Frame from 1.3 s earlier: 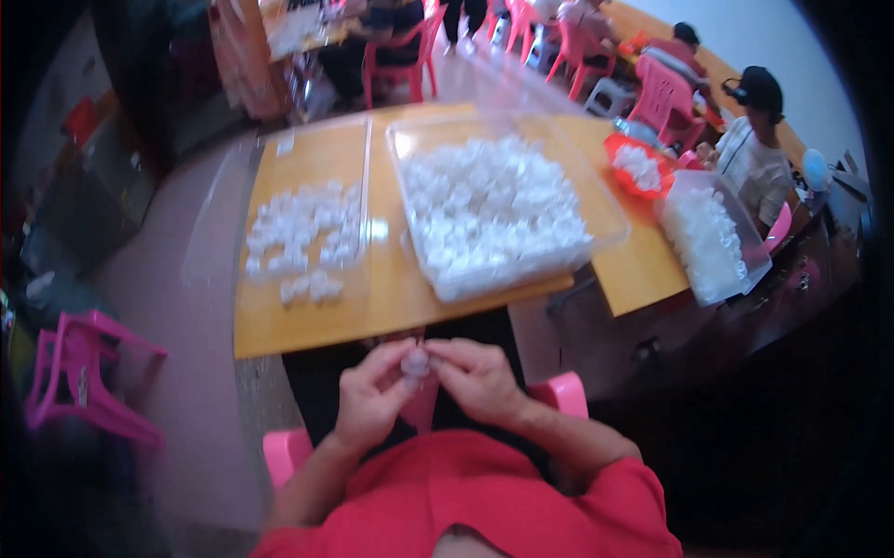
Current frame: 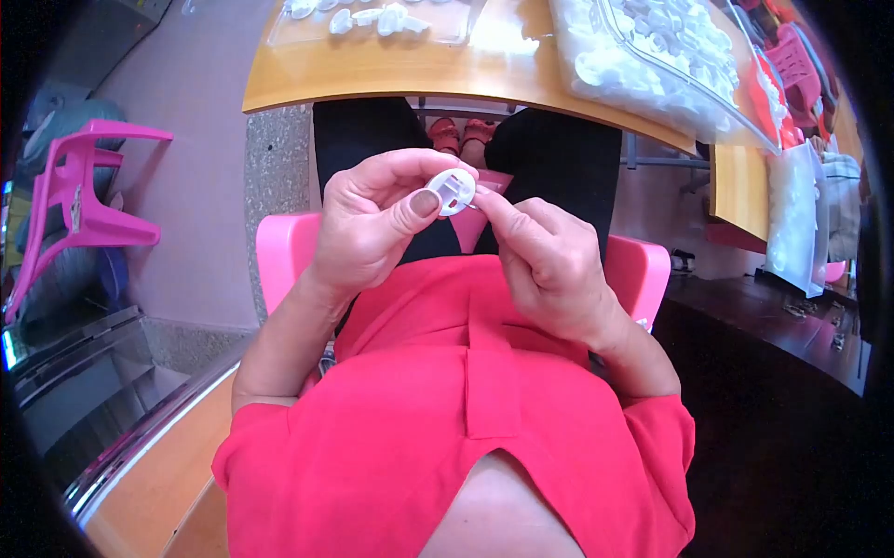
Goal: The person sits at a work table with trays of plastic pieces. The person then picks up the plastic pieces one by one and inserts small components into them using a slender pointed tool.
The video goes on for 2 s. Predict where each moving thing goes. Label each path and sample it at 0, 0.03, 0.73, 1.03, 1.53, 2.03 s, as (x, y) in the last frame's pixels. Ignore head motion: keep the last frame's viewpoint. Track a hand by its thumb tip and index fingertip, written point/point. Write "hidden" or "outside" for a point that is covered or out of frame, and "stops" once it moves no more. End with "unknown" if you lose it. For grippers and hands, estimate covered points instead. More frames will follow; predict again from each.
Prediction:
left hand: (434, 200)/(453, 158) (433, 201)/(452, 159) (439, 205)/(457, 171) (443, 205)/(463, 172) (437, 182)/(455, 155) (448, 193)/(463, 165)
right hand: (508, 239)/(483, 193) (507, 241)/(482, 195) (503, 241)/(481, 198) (504, 238)/(482, 195) (519, 230)/(499, 178) (527, 227)/(499, 178)

